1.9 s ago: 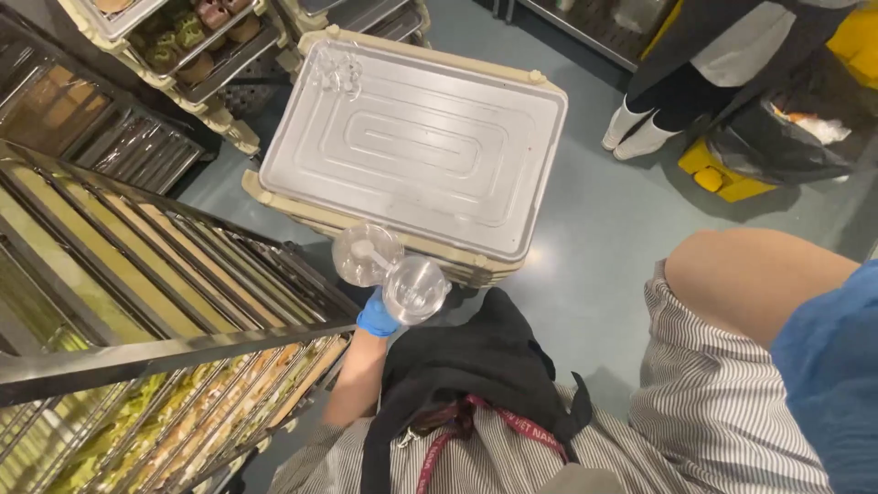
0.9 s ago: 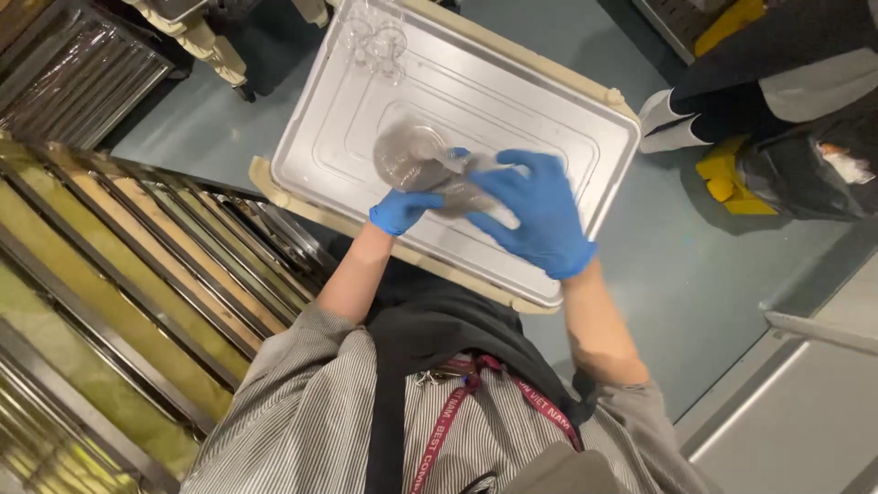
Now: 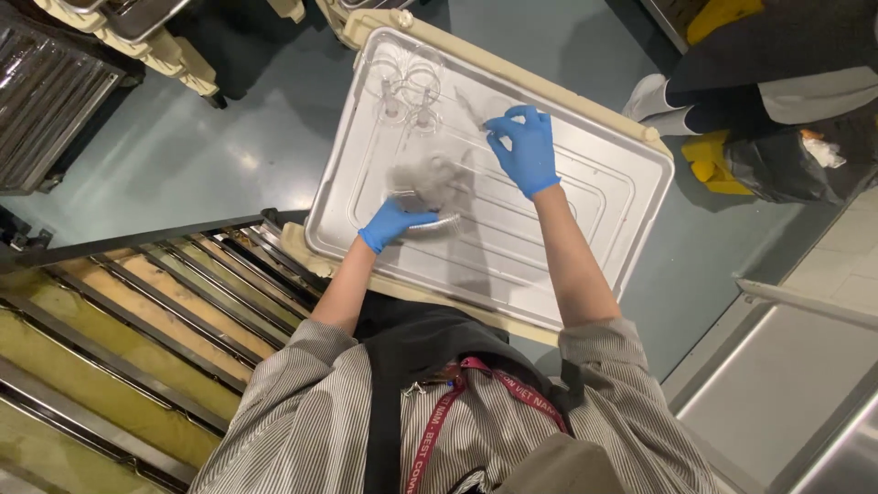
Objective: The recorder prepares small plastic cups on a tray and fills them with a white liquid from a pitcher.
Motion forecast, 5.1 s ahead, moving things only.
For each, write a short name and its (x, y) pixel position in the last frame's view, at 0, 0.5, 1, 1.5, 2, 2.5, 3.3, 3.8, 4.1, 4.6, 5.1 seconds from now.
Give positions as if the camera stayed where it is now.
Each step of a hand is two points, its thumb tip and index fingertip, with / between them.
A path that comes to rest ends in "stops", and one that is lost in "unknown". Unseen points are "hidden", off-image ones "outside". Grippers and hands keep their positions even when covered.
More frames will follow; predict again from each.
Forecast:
stacks of clear plastic cups: (425, 192) (445, 227) (445, 227) (463, 238) (446, 240) (457, 246) (458, 246) (444, 251) stops
small clear plastic cup: hidden hidden hidden hidden hidden (542, 205) (514, 121) stops
small clear plastic cup: hidden hidden hidden hidden hidden hidden hidden (514, 214) (505, 220) (554, 181) (542, 135)
small clear plastic cup: hidden hidden hidden hidden hidden hidden hidden hidden hidden (429, 183) (572, 175)
left hand: (433, 219)/(434, 193) (398, 104)/(370, 81) (397, 66)/(385, 34) (496, 218)/(502, 186) (447, 257)/(428, 235) (467, 217)/(442, 166) (502, 261)/(522, 217) (517, 252)/(520, 200) (500, 252)/(511, 207) (453, 227)/(447, 185) (480, 216)/(484, 197)
right hand: (491, 142)/(489, 132) (493, 110)/(479, 91) (477, 106)/(471, 86) (490, 225)/(497, 222) (465, 261)/(464, 254) (545, 205)/(545, 199) (491, 257)/(489, 258) (527, 246)/(524, 238) (521, 247)/(516, 238) (584, 189)/(583, 183) (570, 171)/(566, 157)

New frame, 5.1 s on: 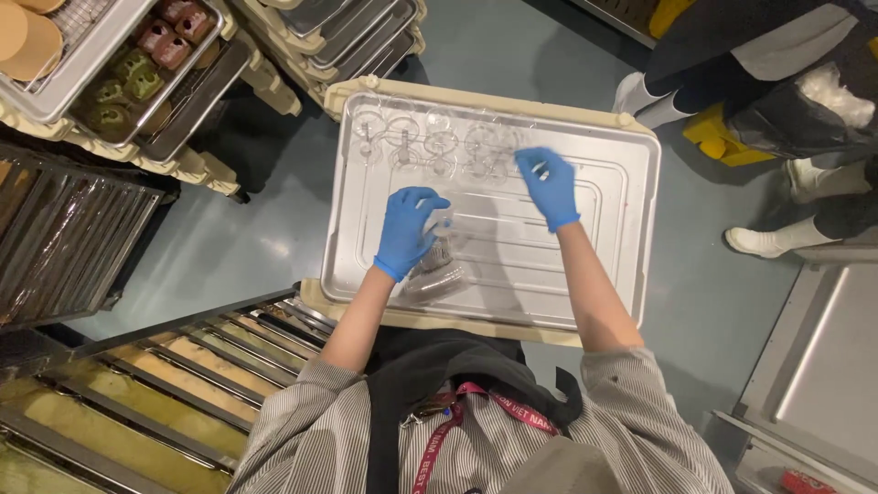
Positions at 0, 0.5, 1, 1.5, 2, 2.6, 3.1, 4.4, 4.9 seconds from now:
stacks of clear plastic cups: (434, 270) (434, 270) (449, 265) (471, 268) (481, 267) (475, 268) (468, 289) (599, 298) (599, 298)
small clear plastic cup: (528, 167) (545, 171) (554, 160) stops
small clear plastic cup: hidden hidden hidden (509, 257) (599, 201) (576, 162) stops
small clear plastic cup: hidden hidden hidden hidden hidden hidden hidden (570, 250) (596, 163)
small clear plastic cup: hidden hidden hidden hidden hidden hidden hidden (449, 209) (438, 235)
left hand: (448, 223)/(444, 204) (462, 227)/(453, 189) (459, 257)/(442, 221) (465, 262)/(458, 224) (470, 261)/(462, 220) (466, 261)/(453, 222) (488, 263)/(475, 220) (487, 241)/(482, 212) (493, 259)/(481, 213)
right hand: (525, 164)/(517, 152) (572, 156)/(572, 152) (467, 259)/(477, 272) (530, 265)/(523, 264) (628, 210)/(617, 197) (526, 218)/(523, 212) (475, 287)/(473, 287) (628, 256)/(614, 249) (648, 169)/(635, 158)

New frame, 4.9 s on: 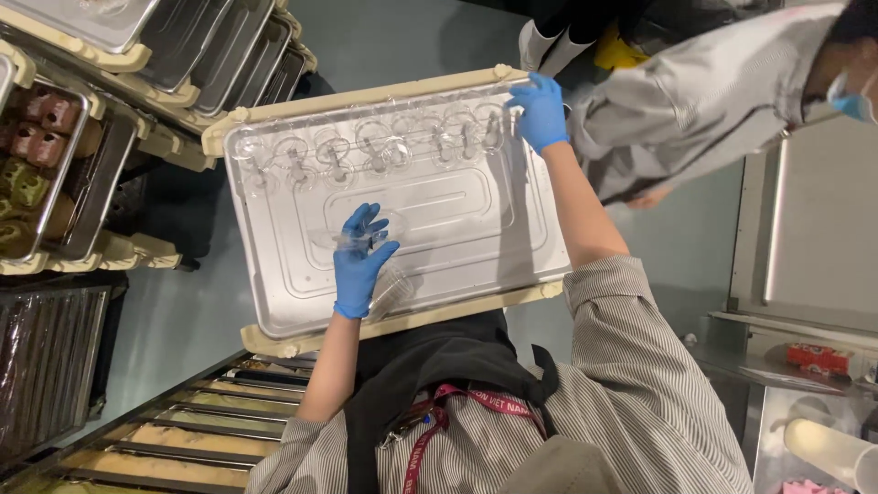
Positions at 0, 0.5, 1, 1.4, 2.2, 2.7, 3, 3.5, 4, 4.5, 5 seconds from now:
small clear plastic cup: (343, 240) (472, 214) (535, 116) (516, 106) (533, 130) (543, 145) (543, 145) hidden hidden hidden hidden
translucent plastic pitcher: (833, 453) (833, 453) (833, 453) (833, 453) (833, 453) (833, 453) (833, 453) (833, 453) (838, 459) outside outside
left hand: (395, 245)/(369, 206) (455, 241)/(448, 195) (430, 235)/(406, 193) (432, 212)/(410, 172) (483, 138)/(478, 99) (598, 310)/(608, 289) (666, 377)/(668, 370) (831, 492)/(836, 480) (848, 493)/(832, 480) outside outside
right hand: (525, 111)/(510, 104) (479, 193)/(474, 184) (541, 94)/(537, 84) (533, 84)/(522, 57) (512, 114)/(505, 64) (652, 344)/(674, 338) (675, 434)/(692, 433) outside outside outside outside

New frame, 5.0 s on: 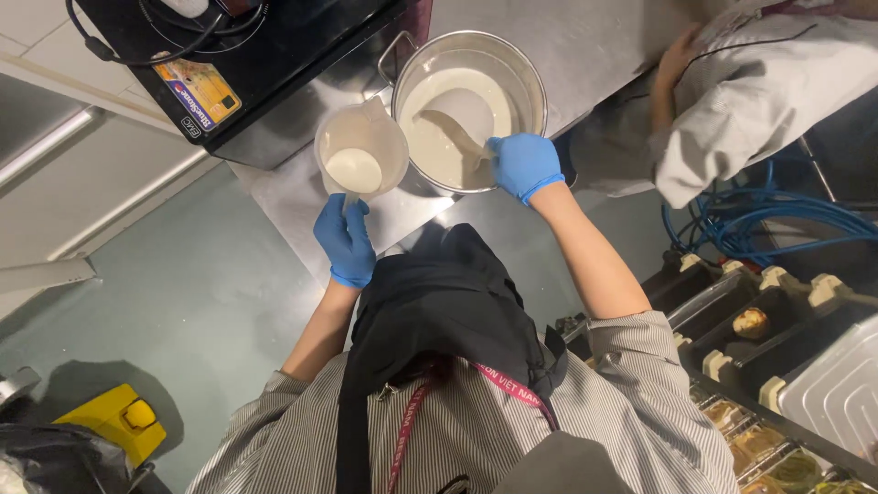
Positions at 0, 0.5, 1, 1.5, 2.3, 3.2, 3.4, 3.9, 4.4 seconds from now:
translucent plastic pitcher: (361, 151) (361, 133) (398, 106) (446, 99) (468, 113) (458, 114) (457, 115) (452, 116) (402, 115)
large white plastic ladle: (460, 123) (473, 116) (564, 36) (565, 20) (562, 28) (529, 33) (514, 36) (513, 43) (513, 93)
left hand: (353, 204)/(362, 211) (359, 196)/(360, 210) (409, 160)/(393, 173) (459, 149)/(440, 158) (458, 163)/(447, 163) (445, 155)/(441, 170) (440, 159)/(438, 169) (425, 156)/(419, 177) (381, 169)/(378, 190)
right hand: (498, 153)/(493, 142) (540, 156)/(531, 152) (646, 116)/(630, 113) (664, 122)/(664, 87) (658, 135)/(678, 86) (623, 162)/(649, 123) (619, 171)/(637, 133) (611, 170)/(628, 127) (574, 152)/(577, 132)

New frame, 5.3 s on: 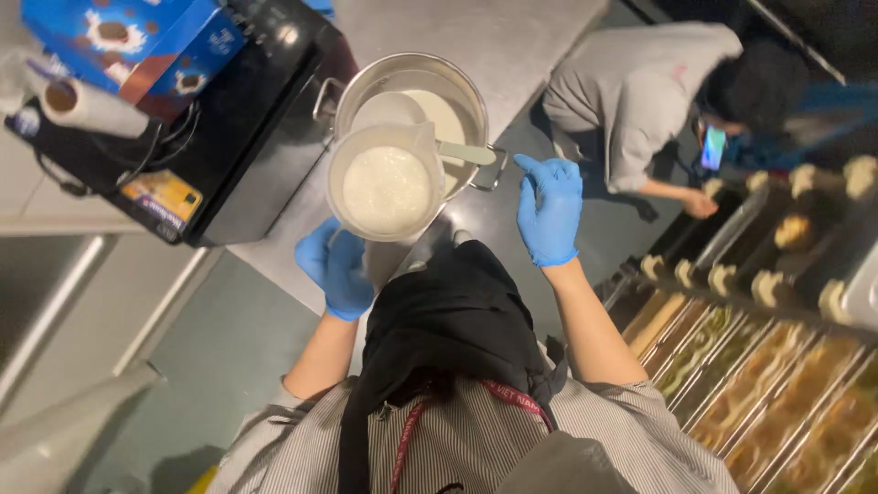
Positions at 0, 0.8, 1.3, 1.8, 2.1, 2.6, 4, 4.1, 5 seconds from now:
translucent plastic pitcher: (386, 182) outside outside outside outside outside outside outside outside
left hand: (360, 235)/(355, 250) outside outside outside outside outside outside outside outside
right hand: (525, 179)/(519, 159) outside outside outside outside outside outside outside outside

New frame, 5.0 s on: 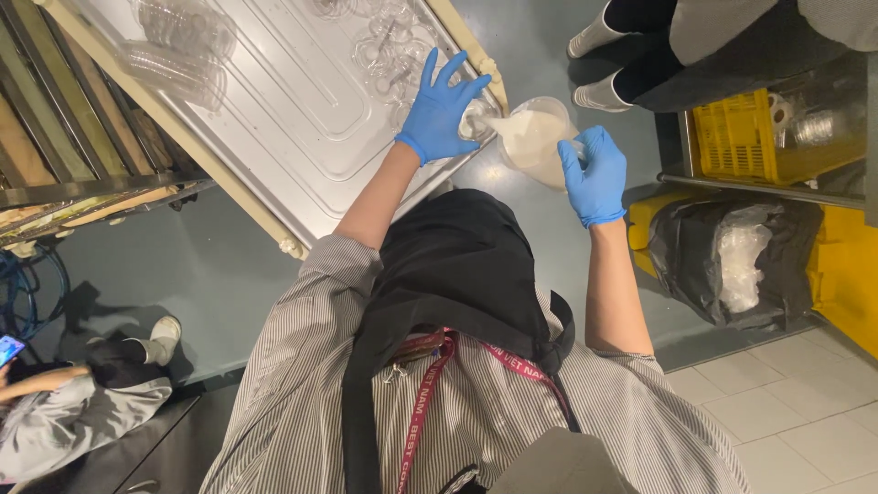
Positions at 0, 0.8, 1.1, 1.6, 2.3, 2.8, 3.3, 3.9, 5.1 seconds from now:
translucent plastic pitcher: (536, 140) (534, 142) (534, 142) (531, 138) (536, 97) (519, 76) (510, 78) (510, 79) (511, 61)
left hand: (481, 144)/(491, 79) (480, 145)/(493, 77) (479, 145)/(492, 77) (457, 126)/(456, 60) (444, 112)/(451, 66) (439, 107)/(450, 59) (445, 110)/(450, 42) (450, 110)/(453, 44) (412, 93)/(394, 29)
right hand: (561, 146)/(575, 150) (555, 148)/(573, 152) (558, 147)/(575, 153) (560, 145)/(570, 156) (580, 97)/(588, 112) (544, 70)/(565, 69) (529, 72)/(550, 65) (530, 73)/(553, 67) (554, 52)/(562, 64)

